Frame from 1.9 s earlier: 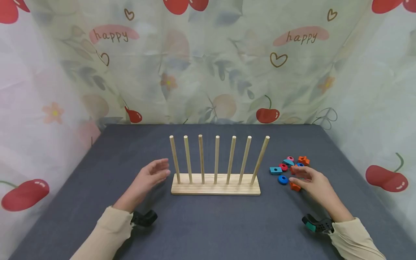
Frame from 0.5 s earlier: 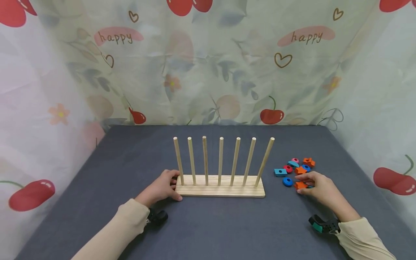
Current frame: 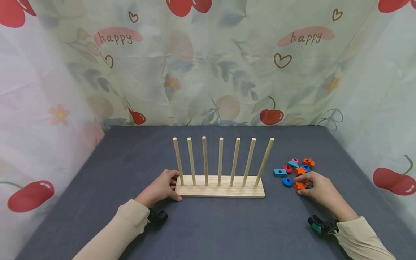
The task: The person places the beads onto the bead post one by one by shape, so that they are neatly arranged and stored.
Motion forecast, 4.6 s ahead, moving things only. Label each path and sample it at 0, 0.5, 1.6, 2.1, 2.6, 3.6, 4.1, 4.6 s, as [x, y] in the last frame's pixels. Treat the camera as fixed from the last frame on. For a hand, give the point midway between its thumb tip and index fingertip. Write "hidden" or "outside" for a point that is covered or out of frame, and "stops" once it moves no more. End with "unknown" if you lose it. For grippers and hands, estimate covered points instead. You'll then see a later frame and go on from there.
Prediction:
orange star bead: [300, 186] [296, 176] [275, 140] [252, 128] [239, 125] [223, 134] [220, 146] [220, 161]
right hand: [292, 185] [288, 175] [269, 142] [248, 124] [236, 124] [221, 132] [220, 142] [218, 160]

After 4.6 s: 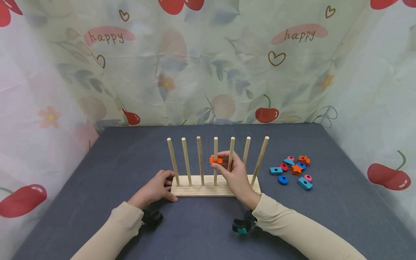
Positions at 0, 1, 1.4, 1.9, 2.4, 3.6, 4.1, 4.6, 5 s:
orange star bead: [216, 160] [215, 179] [215, 181] stops
right hand: [214, 159] [213, 177] [214, 178] [214, 177] [216, 178] [290, 148] [301, 138] [299, 150] [298, 156]

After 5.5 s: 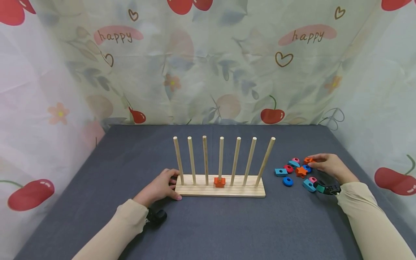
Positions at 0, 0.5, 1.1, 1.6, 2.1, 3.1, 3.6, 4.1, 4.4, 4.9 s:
orange star bead: [309, 160] [309, 151] [298, 138] [293, 130] [276, 126] [233, 130] [223, 134] [222, 136] [222, 138] [221, 147]
right hand: [303, 160] [303, 148] [292, 135] [289, 129] [273, 126] [233, 129] [222, 136] [221, 136] [223, 137] [223, 144]

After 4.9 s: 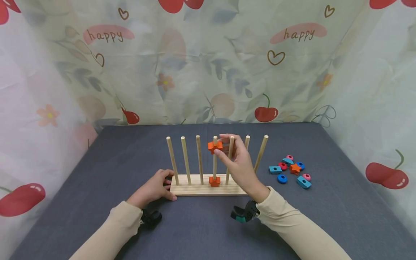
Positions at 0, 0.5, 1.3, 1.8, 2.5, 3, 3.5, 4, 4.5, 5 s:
orange star bead: [215, 147] [215, 162] [214, 175] stops
right hand: [217, 143] [215, 159] [215, 172] [215, 173] [217, 175] [231, 187] [261, 175] [287, 158] [292, 158] [289, 165]

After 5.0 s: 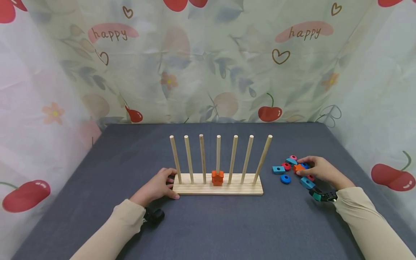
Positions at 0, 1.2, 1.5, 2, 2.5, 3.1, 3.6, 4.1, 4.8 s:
orange star bead: [299, 168] [295, 150] [290, 143] [284, 135] [270, 136] [251, 133] [234, 129] [223, 129] [219, 136]
right hand: [293, 166] [289, 148] [283, 141] [280, 136] [267, 137] [250, 134] [234, 128] [222, 128] [219, 133]

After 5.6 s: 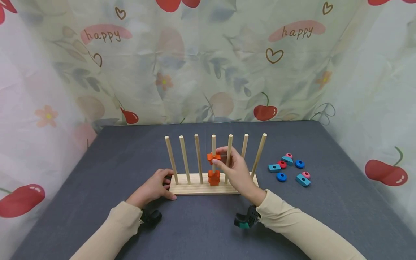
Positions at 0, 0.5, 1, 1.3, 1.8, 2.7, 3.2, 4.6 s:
orange star bead: [214, 157] [214, 168] stops
blue round bead: [281, 177] [281, 177] [281, 177] [281, 177] [281, 177] [281, 177] [281, 177] [284, 167]
right hand: [214, 155] [213, 164] [213, 168] [213, 173] [218, 175] [256, 180] [275, 167] [277, 164]

